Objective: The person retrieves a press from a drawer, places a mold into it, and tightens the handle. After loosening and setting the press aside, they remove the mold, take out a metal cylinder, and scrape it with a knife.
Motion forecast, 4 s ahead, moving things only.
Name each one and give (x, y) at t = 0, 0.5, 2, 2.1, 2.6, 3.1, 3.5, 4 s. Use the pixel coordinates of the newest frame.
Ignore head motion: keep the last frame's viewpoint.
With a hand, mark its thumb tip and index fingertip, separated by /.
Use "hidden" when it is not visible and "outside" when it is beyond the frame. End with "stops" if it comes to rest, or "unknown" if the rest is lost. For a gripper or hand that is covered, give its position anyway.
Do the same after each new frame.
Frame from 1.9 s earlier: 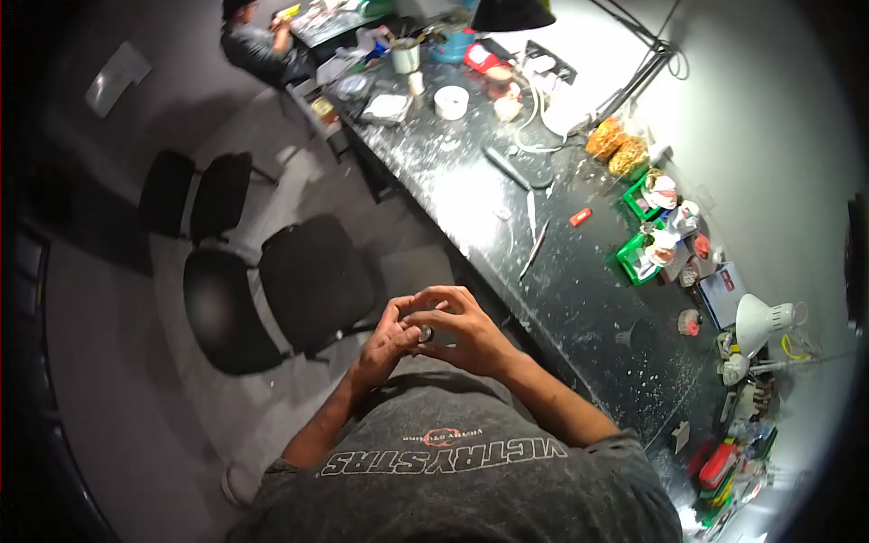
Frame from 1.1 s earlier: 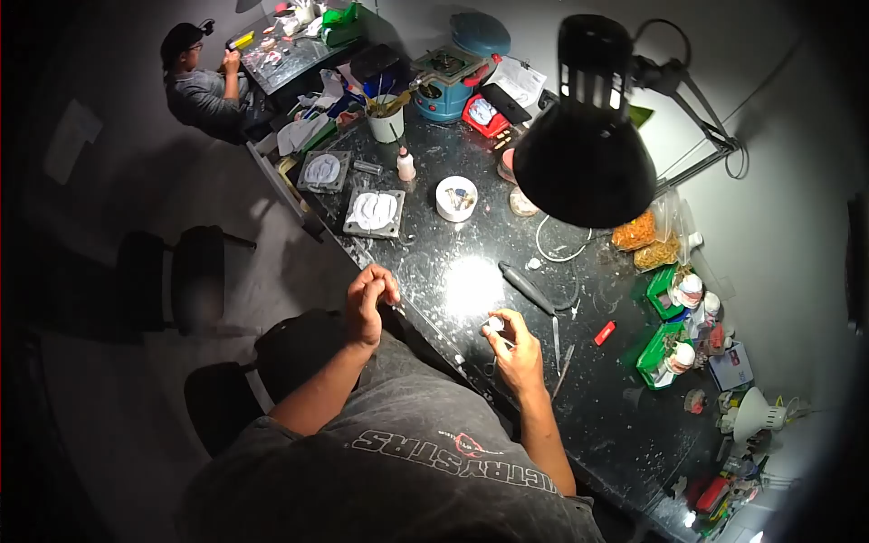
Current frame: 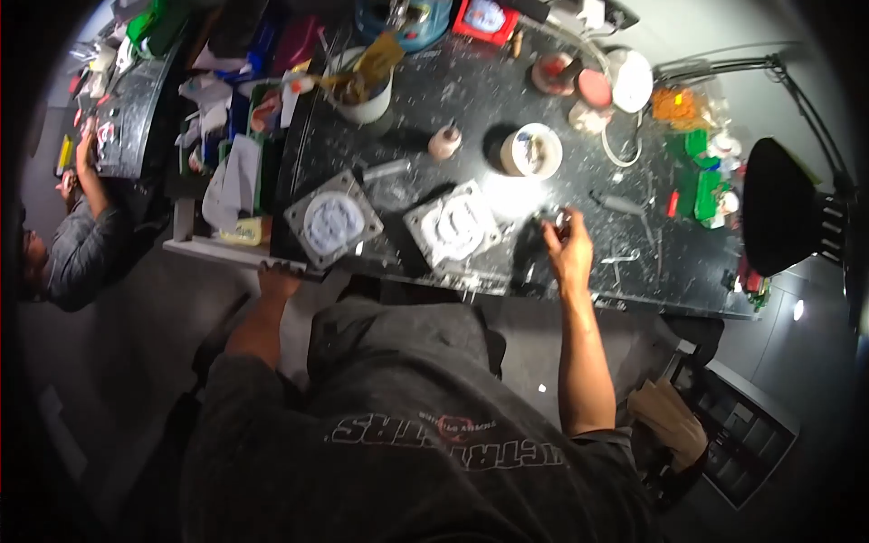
black metal screw press with T-handle: hidden hidden (233, 225) (231, 223) (237, 218) (212, 263) (274, 373) (309, 491)
white-fronted drawer: (242, 242) (242, 265) stops
clear plastic bag of metal tubes: hidden (254, 227) (218, 273) (207, 292) (182, 337) (183, 324) (220, 242) (179, 342)
left hand: (301, 275)/(296, 265) (283, 311)/(280, 307) (227, 292)/(224, 279) (216, 310)/(213, 298) (197, 352)/(191, 340) (198, 335)/(194, 330) (232, 244)/(231, 243) (319, 466)/(348, 467)
right hand: (546, 223)/(564, 209) (496, 325)/(523, 316) (283, 255)/(289, 249) (274, 223)/(282, 219) (259, 216)/(276, 210) (241, 261)/(252, 278) (339, 389)/(342, 382) (365, 488)/(359, 488)

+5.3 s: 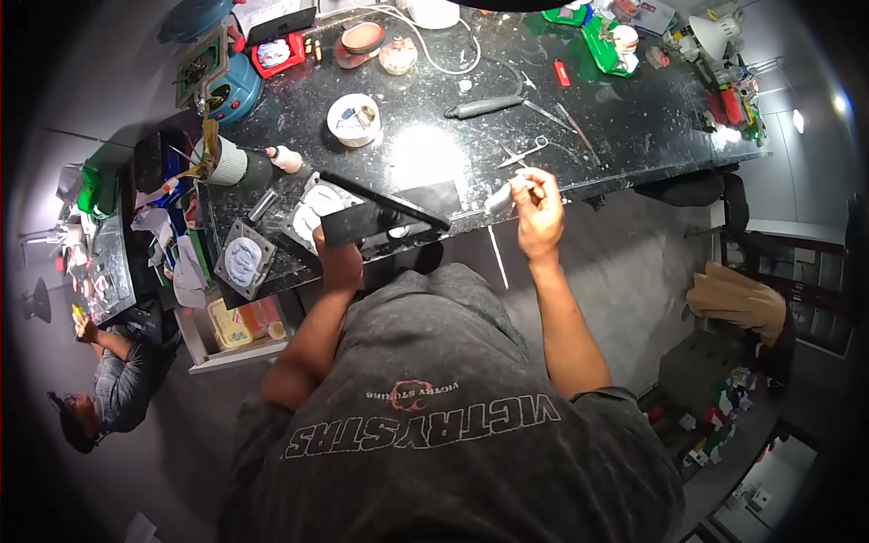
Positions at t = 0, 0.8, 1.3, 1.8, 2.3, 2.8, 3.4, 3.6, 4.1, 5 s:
black metal screw press with T-handle: (390, 217) (412, 195) (474, 174) (486, 172) (485, 176) (488, 180) (495, 170) (463, 168) (482, 170) (488, 169)
short metal cylinder: (505, 194) (420, 214) (453, 201) (462, 202) (461, 203) (466, 206) hidden hidden hidden hidden
left hand: (347, 222)/(353, 221) (384, 195)/(386, 207) (442, 170)/(432, 191) (456, 174)/(445, 185) (452, 177)/(447, 184) (470, 242)/(467, 203) (503, 198)/(507, 185) (499, 196)/(504, 181) (493, 193)/(495, 188) (492, 195)/(498, 188)
right hand: (513, 180)/(519, 171) (424, 215)/(433, 201) (464, 198)/(472, 191) (472, 196)/(481, 191) (466, 196)/(481, 196) (472, 195)/(481, 198) (504, 195)/(533, 128) (466, 171)/(487, 138) (502, 165)/(542, 160) (539, 140)/(555, 138)

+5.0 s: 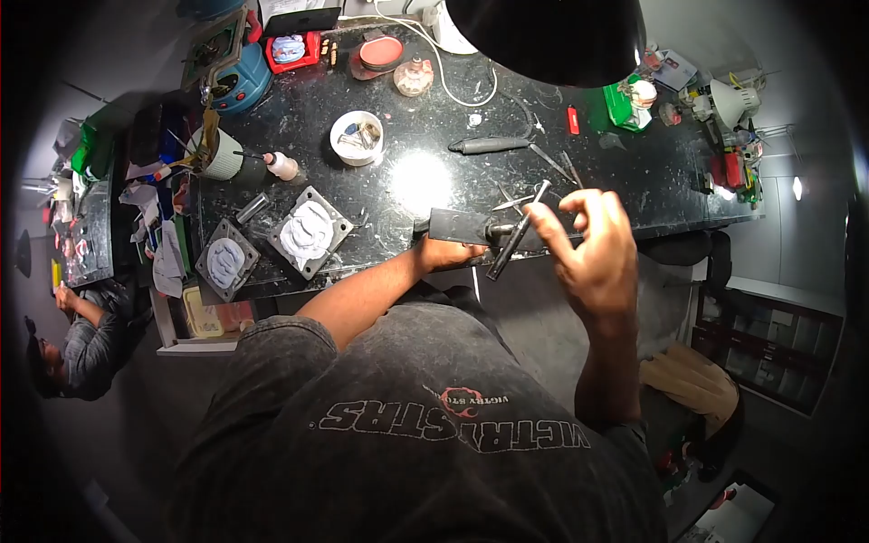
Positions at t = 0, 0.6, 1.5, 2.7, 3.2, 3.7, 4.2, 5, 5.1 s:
left hand: (483, 239)/(490, 232) (493, 243)/(504, 227) (496, 240)/(499, 224) (487, 229)/(495, 225) (484, 236)/(483, 236) (480, 235)/(478, 229) (458, 265)/(446, 258) (185, 256)/(195, 251) (176, 253)/(184, 249)
right hand: (544, 214)/(560, 212) (534, 241)/(513, 218) (557, 223)/(530, 202) (527, 246)/(526, 213) (593, 289)/(608, 267) (558, 280)/(562, 268) (526, 260)/(534, 186) (465, 327)/(471, 321) (439, 335)/(445, 329)

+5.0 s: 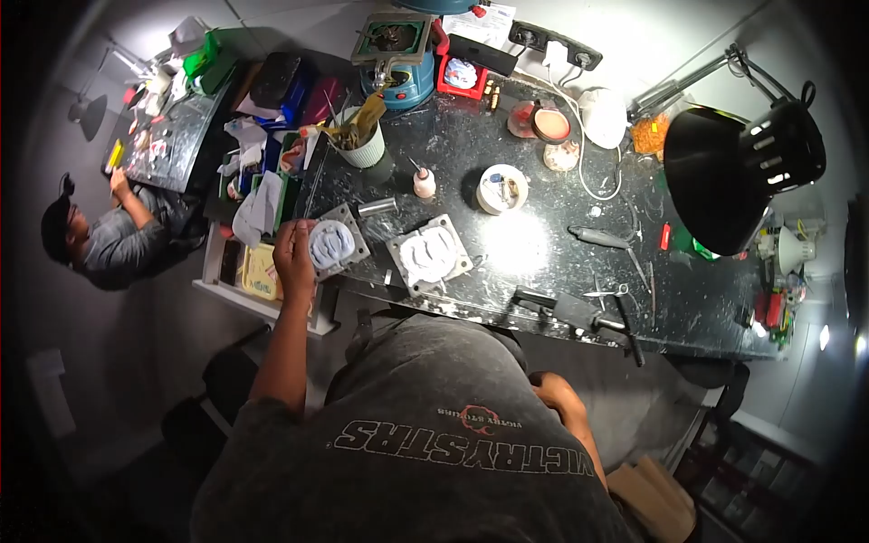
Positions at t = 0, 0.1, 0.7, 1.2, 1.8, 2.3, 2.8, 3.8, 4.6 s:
white-fronted drawer: (263, 278) (263, 278) (263, 278) (263, 278) (263, 278) (258, 275) (235, 234) stops
metal mold half with bluish dental impression: (333, 243) (330, 242) (336, 239) (345, 227) (335, 240) stops
left hand: (300, 222)/(310, 221) (289, 213)/(297, 213) (340, 247)/(325, 195) (338, 256)/(328, 193) (309, 256)/(281, 207) (290, 305)/(308, 301) (304, 280)/(314, 281) (308, 288)/(316, 285) (314, 287)/(318, 288)
right hand: (525, 385)/(529, 381) (502, 385)/(506, 382) (441, 283)/(451, 243) (434, 283)/(428, 216) (421, 289)/(445, 251) (486, 358)/(482, 364) (490, 348)/(496, 353) (487, 356)/(483, 362) (494, 365)/(498, 357)

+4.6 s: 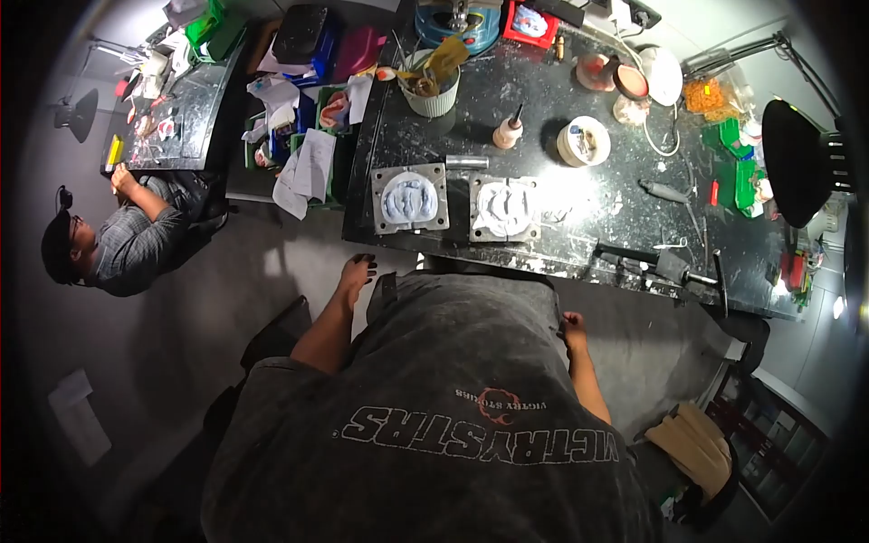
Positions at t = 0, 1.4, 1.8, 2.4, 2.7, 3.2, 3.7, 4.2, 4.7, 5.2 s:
white-fronted drawer: (278, 206) (287, 208) (286, 225) (280, 255) stops
left hand: (370, 253)/(372, 253) (304, 202)/(305, 204) (295, 236)/(303, 242) (303, 268)/(305, 256) (339, 300)/(342, 297) (354, 298)/(353, 297) (349, 293)/(348, 290) (348, 291)/(350, 287) (341, 284)/(336, 275) (389, 319)/(407, 301)
right hand: (561, 318)/(563, 310) (389, 419)/(388, 417) (394, 400)/(393, 399) (395, 382)/(396, 382) (388, 385)/(390, 385) (390, 414)/(390, 415) (406, 405)/(407, 406) (404, 418)/(404, 417) (398, 413)/(396, 412) (521, 375)/(520, 369)

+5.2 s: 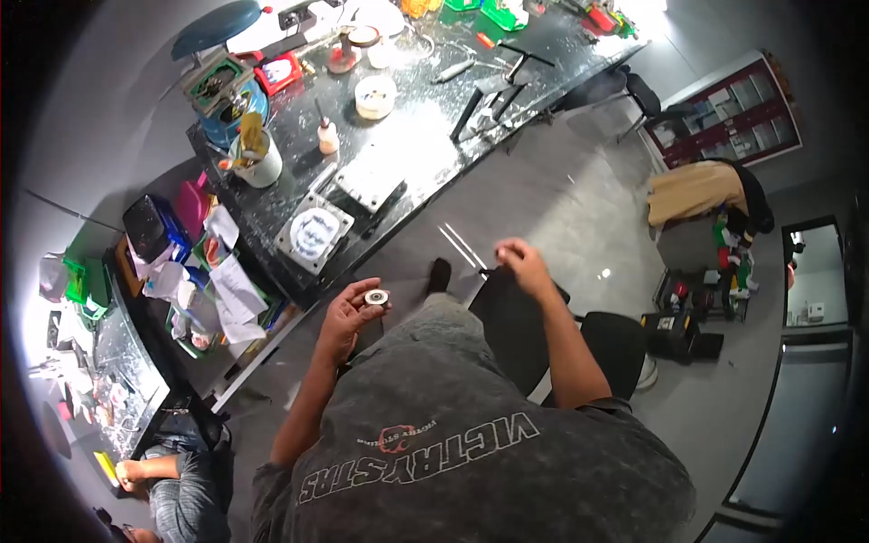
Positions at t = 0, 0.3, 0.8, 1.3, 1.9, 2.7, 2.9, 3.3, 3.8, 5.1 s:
black metal screw press with T-handle: (494, 95) (491, 94) (480, 101) (469, 103) (466, 103) (471, 97) (481, 88) (466, 95) (465, 101) (429, 113)
round metal plunger cap: (376, 297) (477, 168) (495, 118) (485, 115) (480, 110) (488, 103) (489, 102) (490, 100) hidden hidden
left hand: (378, 303)/(376, 283) (485, 175)/(475, 159) (503, 126)/(492, 108) (487, 116)/(472, 110) (490, 110)/(471, 103) (497, 106)/(482, 101) (497, 105)/(481, 94) (496, 105)/(484, 90) (491, 102)/(475, 97) (476, 93)/(470, 86)
right hand: (504, 248)/(499, 248) (537, 63)/(538, 50) (518, 62)/(511, 46) (532, 60)/(506, 44) (523, 58)/(513, 64) (526, 58)/(514, 65) (531, 43)/(515, 36) (504, 56)/(504, 34) (509, 54)/(506, 51) (507, 65)/(494, 28)

